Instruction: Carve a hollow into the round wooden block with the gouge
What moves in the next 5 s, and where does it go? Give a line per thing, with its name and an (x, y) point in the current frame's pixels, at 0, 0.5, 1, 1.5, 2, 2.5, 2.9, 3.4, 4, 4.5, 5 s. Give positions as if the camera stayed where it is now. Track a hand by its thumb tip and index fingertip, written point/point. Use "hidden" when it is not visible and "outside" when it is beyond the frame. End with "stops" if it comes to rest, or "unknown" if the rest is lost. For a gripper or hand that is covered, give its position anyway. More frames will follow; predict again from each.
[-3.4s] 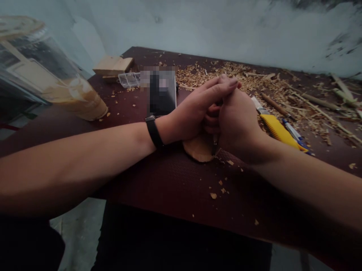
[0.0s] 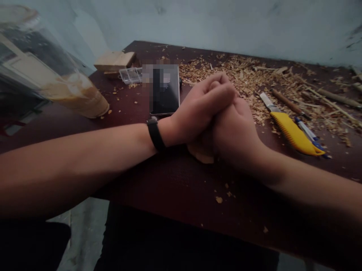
round wooden block: (201, 151) (205, 148) (205, 148) (203, 151) (204, 149) (205, 148) (206, 147) (209, 142) (205, 146) (205, 148) (204, 149)
wooden-handled gouge: (223, 143) (226, 142) (222, 144) (221, 144) (220, 144) (222, 143) (222, 143) (238, 131) (223, 142) (221, 142) hidden
left hand: (237, 96)/(230, 97) (272, 77)/(248, 88) (273, 86)/(258, 77) (261, 104)/(234, 101) (287, 76)/(257, 85) (281, 65)/(239, 87) (277, 55)/(236, 84) (235, 29)/(245, 55) (241, 66)/(249, 67) (262, 71)/(272, 59) (261, 89)/(243, 97)
right hand: (211, 94)/(210, 108) (236, 45)/(236, 100) (237, 45)/(226, 93) (212, 73)/(218, 109) (236, 43)/(215, 91) (228, 47)/(223, 91) (232, 28)/(222, 93) outside/(261, 71) (248, 25)/(241, 103) (241, 29)/(233, 101) (217, 74)/(223, 105)

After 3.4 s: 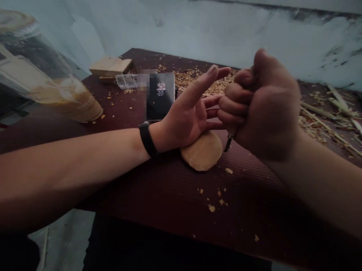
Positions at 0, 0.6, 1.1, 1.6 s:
round wooden block: (202, 151) (199, 154) (198, 156) (198, 157)
wooden-handled gouge: (229, 140) (215, 152) (213, 151) hidden
left hand: (224, 52)/(234, 73) (230, 83)/(238, 83) (248, 90)/(256, 78) (248, 103)/(233, 109)
right hand: (257, 16)/(248, 88) (235, 50)/(231, 114) (229, 53)/(224, 113) (210, 88)/(215, 115)

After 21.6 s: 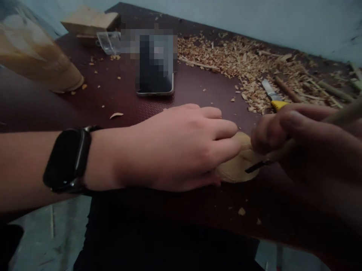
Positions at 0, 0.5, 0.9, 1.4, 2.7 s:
round wooden block: (238, 160) (234, 159) (234, 159) hidden (206, 157)
wooden-handled gouge: (288, 148) (273, 116) (259, 88) (219, 145) (220, 140)
left hand: (215, 172)/(212, 163) (282, 86)/(259, 103) (265, 13)/(225, 88) unknown

